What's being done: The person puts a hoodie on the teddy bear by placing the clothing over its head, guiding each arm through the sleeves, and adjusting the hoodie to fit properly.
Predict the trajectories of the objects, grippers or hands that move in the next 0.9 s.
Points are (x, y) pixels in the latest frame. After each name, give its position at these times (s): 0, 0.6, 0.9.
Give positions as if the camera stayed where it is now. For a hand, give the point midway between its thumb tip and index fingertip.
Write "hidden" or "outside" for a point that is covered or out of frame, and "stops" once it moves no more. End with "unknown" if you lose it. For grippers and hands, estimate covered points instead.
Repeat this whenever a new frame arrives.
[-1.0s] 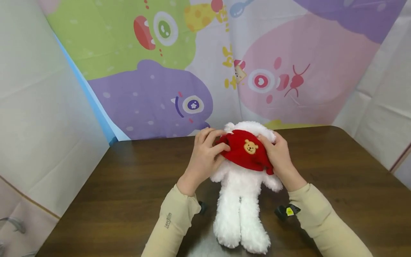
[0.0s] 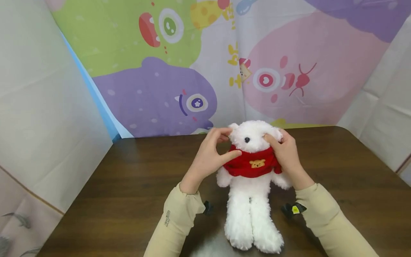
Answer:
white teddy bear: (252, 180) (245, 191) hidden
small red hoodie with bear patch: (252, 163) (240, 175) hidden
right hand: (260, 134) (244, 142) unknown

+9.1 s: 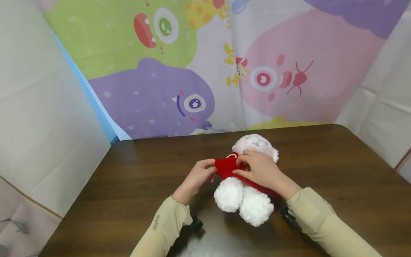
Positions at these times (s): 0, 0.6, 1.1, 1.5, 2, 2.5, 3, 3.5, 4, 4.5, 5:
white teddy bear: (248, 178) (247, 180) (247, 182) (241, 182) (238, 183) (235, 184) (230, 181) (226, 176) (221, 178) (221, 183) (234, 187)
small red hoodie with bear patch: (239, 171) (236, 173) (236, 174) (238, 171) (236, 175) (232, 178) (230, 176) (229, 171) (225, 171) (230, 174) (235, 179)
left hand: (217, 165) (220, 168) (218, 166) (210, 161) (206, 162) (213, 164) (214, 164) (210, 167) (212, 163) (234, 166) (238, 167)
right hand: (232, 168) (232, 173) (233, 171) (244, 166) (236, 173) (230, 180) (234, 181) (248, 166) (244, 169) (240, 170) (246, 167)

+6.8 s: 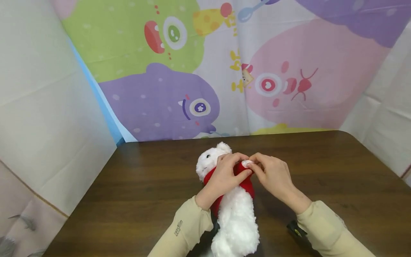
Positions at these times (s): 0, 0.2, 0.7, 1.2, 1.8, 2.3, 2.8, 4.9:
white teddy bear: (231, 194) (231, 194) (234, 191) (239, 185) (240, 188) (242, 184) (243, 182) (241, 160)
small red hoodie with bear patch: (231, 182) (230, 182) (233, 179) (235, 173) (239, 179) (240, 176) (239, 173) (237, 154)
left hand: (245, 164) (239, 170) (233, 171) (226, 180) (225, 187) (219, 173) (221, 164) (225, 170)
right hand: (244, 163) (247, 160) (253, 159) (243, 173) (252, 186) (249, 173) (245, 173) unknown

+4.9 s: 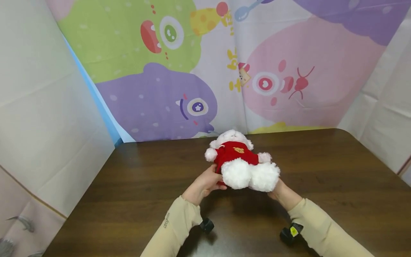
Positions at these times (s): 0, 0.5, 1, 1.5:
white teddy bear: (239, 159) (234, 160) (235, 172) (238, 175)
small red hoodie with bear patch: (235, 153) (231, 155) (235, 164) (238, 169)

